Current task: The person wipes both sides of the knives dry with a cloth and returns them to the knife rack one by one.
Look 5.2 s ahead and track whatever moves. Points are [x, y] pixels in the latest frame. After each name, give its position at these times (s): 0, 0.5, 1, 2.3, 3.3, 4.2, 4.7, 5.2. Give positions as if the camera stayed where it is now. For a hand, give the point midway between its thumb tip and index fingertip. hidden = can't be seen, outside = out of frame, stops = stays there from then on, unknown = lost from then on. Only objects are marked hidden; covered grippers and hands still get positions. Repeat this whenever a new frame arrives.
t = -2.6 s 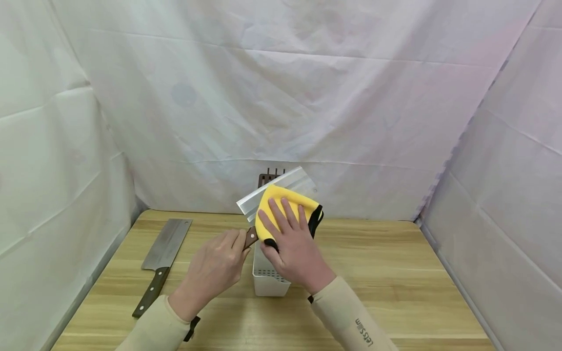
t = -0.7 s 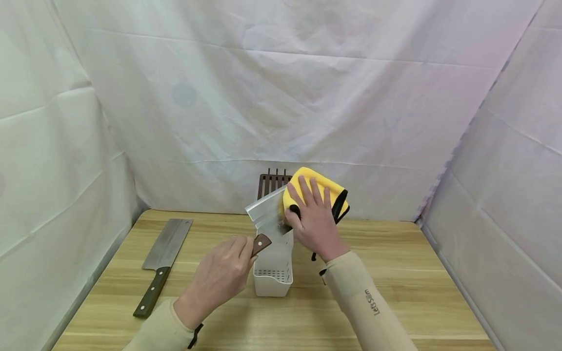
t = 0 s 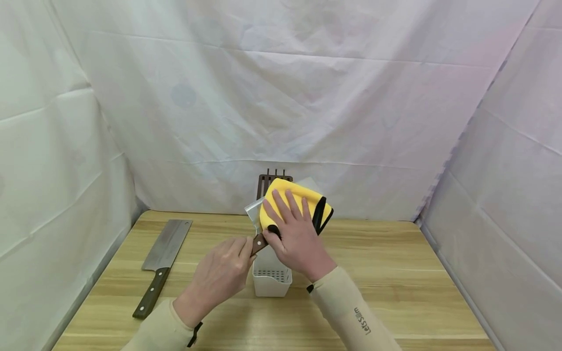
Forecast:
yellow cloth with black trim: hidden [285, 208] [285, 208] [302, 203] [313, 198] [291, 208] [283, 211] [294, 203]

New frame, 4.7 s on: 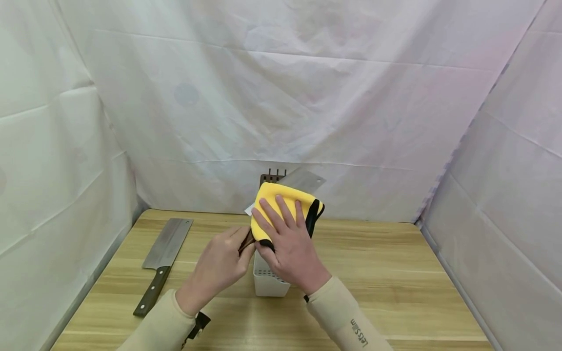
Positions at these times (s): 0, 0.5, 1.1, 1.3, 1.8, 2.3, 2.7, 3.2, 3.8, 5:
yellow cloth with black trim: [285, 212] [297, 203] [299, 199] [293, 200] [285, 204] [287, 200] [292, 194] [284, 201] [284, 202] [290, 194]
right hand: [255, 227] [270, 215] [272, 213] [267, 216] [258, 224] [262, 218] [267, 211] [257, 221] [258, 220] [266, 211]

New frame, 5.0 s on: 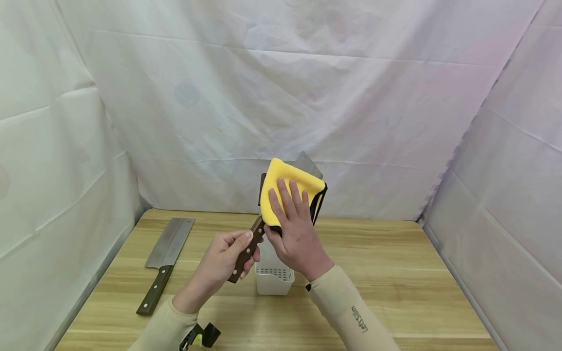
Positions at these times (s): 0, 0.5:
right hand: [267, 210] [283, 205]

